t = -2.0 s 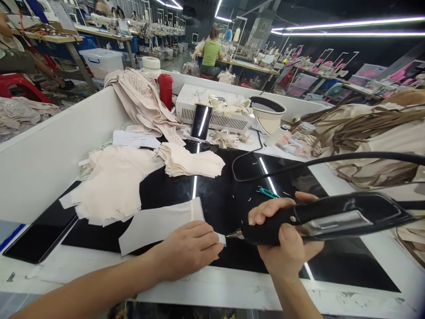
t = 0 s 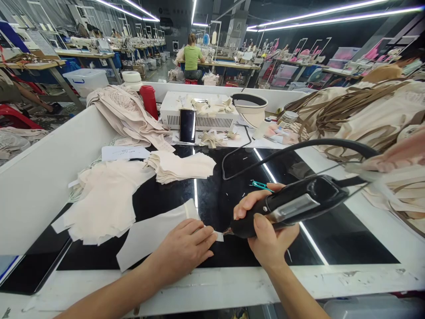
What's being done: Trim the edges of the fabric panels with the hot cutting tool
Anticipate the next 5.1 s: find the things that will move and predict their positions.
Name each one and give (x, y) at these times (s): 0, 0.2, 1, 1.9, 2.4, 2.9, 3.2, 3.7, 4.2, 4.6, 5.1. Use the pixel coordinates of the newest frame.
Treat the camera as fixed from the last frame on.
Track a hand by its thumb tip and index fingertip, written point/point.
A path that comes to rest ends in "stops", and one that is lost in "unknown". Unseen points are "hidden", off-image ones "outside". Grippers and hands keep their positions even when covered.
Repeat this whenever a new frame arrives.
black hot cutting tool: (289, 207) (290, 207) (304, 214) (300, 217) (289, 205) (291, 206) (295, 207) (288, 213) (301, 215) (291, 204) (279, 191)
cream fabric panel: (161, 229) (161, 230) (168, 228) (169, 231) (169, 231) (169, 231) (169, 231) (168, 230) (167, 230) (197, 226) (193, 250)
left hand: (214, 251)/(216, 237) (214, 251)/(217, 236) (209, 237)/(214, 237) (207, 234)/(212, 238) (207, 234)/(211, 240) (208, 234)/(212, 239) (207, 234)/(211, 240) (209, 235)/(212, 239) (206, 234)/(212, 239) (196, 222)/(202, 224) (194, 229)/(191, 237)
right hand: (247, 207)/(266, 188) (250, 207)/(268, 189) (261, 217)/(277, 196) (264, 220)/(281, 196) (253, 207)/(272, 187) (253, 206)/(274, 187) (255, 207)/(275, 189) (251, 217)/(267, 195) (259, 217)/(277, 196) (251, 205)/(270, 188) (245, 191)/(264, 177)

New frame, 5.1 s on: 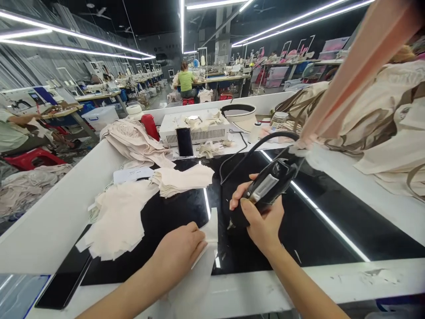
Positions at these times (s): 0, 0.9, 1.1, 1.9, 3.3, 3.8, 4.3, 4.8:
black hot cutting tool: (264, 191) (241, 181) (239, 181) (237, 188) (254, 199) (268, 217) (261, 220) (234, 182)
cream fabric panel: (203, 261) (194, 259) (194, 258) (193, 257) (199, 241) (203, 245) (200, 249) (200, 253)
left hand: (202, 240)/(199, 248) (204, 243)/(206, 226) (202, 241)/(205, 227) (201, 242)/(208, 225) (182, 245)/(202, 249) (203, 230)/(211, 227) (202, 230)/(206, 232) (202, 231)/(206, 233)
right hand: (235, 195)/(251, 180) (216, 189)/(230, 180) (214, 189)/(227, 179) (212, 197)/(225, 187) (219, 210)/(234, 190) (235, 228)/(243, 204) (238, 226)/(246, 201) (212, 189)/(226, 173)

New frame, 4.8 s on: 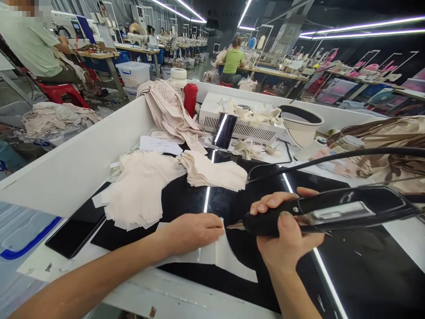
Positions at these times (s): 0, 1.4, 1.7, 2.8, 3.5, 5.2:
cream fabric panel: (209, 253) (214, 254) (213, 254) (213, 252) (189, 230) (223, 202)
left hand: (217, 232)/(220, 235) (222, 246)/(221, 249) (216, 244)/(216, 250) (220, 249)/(222, 251) (219, 258)/(217, 261) (224, 175)/(229, 170)
right hand: (279, 207)/(300, 192) (293, 226)/(313, 210) (283, 227)/(304, 211) (308, 252)/(333, 234) (310, 260)/(334, 241) (227, 205)/(228, 203)

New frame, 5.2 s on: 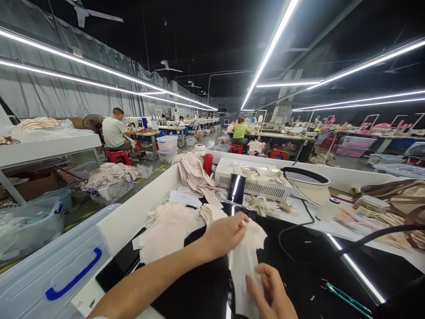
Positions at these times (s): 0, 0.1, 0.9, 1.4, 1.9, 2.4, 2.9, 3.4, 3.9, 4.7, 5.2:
black hot cutting tool: hidden hidden hidden (399, 309) (399, 309) (399, 309) (399, 309) (399, 309) (399, 309) (378, 288) (341, 300)
cream fabric panel: (244, 261) (244, 233) (235, 226) stops
cream fabric panel: hidden hidden (170, 237) (171, 236) (205, 305) (207, 306) (224, 283) (233, 280) (235, 284) (241, 299) (237, 294)
left hand: (242, 229)/(246, 224) (228, 209)/(233, 203) (188, 213)/(184, 208) (180, 215)/(179, 214) (214, 297)/(220, 269) (231, 287)/(220, 290) (232, 266)/(231, 271) outside/(247, 316) outside outside outside
right hand: (248, 266)/(251, 267) (256, 243)/(258, 245) (237, 242)/(233, 240) (228, 268)/(225, 272) (212, 304)/(196, 296) unknown

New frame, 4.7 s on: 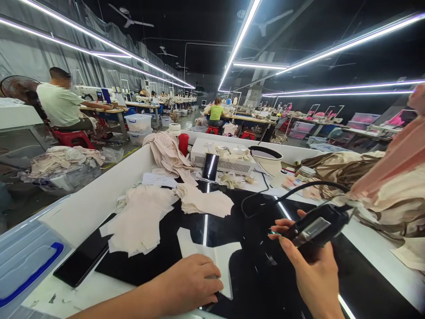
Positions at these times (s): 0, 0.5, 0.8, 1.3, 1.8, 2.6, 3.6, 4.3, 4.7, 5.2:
black hot cutting tool: (311, 232) (288, 251) (298, 264) (299, 264) (284, 258) (272, 255) (263, 253) (258, 250) (285, 263) (312, 243)
cream fabric panel: (211, 257) (209, 254) (208, 255) (208, 255) (209, 255) (210, 254) (210, 255) (210, 255) (208, 271) (195, 275)
left hand: (219, 305)/(217, 292) (218, 301)/(217, 295) (227, 300)/(221, 299) (229, 293)/(225, 301) (231, 296)/(229, 300) (228, 293)/(231, 298) (224, 290)/(231, 299) (223, 291)/(232, 295) (216, 307)/outside (239, 290)/(248, 292)
right hand: (280, 230)/(294, 212) (270, 246)/(289, 241) (277, 277)/(288, 256) (273, 278)/(285, 256) (267, 274)/(282, 253) (266, 273)/(281, 251) (270, 268)/(287, 251) (261, 263)/(280, 251) (273, 283)/(288, 259) (290, 254)/(309, 246)

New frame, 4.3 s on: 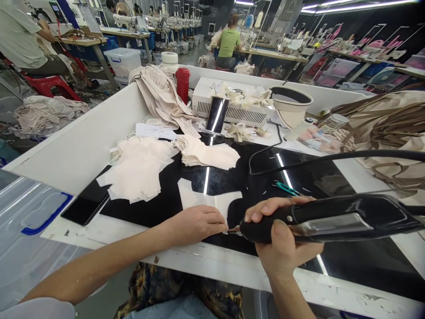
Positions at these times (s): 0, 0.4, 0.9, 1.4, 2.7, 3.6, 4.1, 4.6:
black hot cutting tool: (322, 221) (342, 238) (361, 217) (353, 215) (348, 217) (350, 222) (357, 228) (362, 230)
cream fabric panel: (209, 201) (207, 212) (196, 216) (193, 213) (193, 213) (192, 214) (194, 213) (196, 214)
left hand: (220, 227)/(228, 229) (213, 237)/(222, 246) (234, 227)/(243, 228) (235, 226)/(236, 224) (235, 225)/(237, 229) (234, 226)/(233, 232) (223, 231)/(227, 234) (221, 230)/(229, 232)
right hand: (269, 213)/(293, 202) (282, 233)/(305, 211) (303, 204)/(329, 196) (303, 206)/(327, 196) (292, 205)/(322, 199) (298, 212)/(328, 202) (299, 218)/(325, 207) (302, 217)/(328, 208)

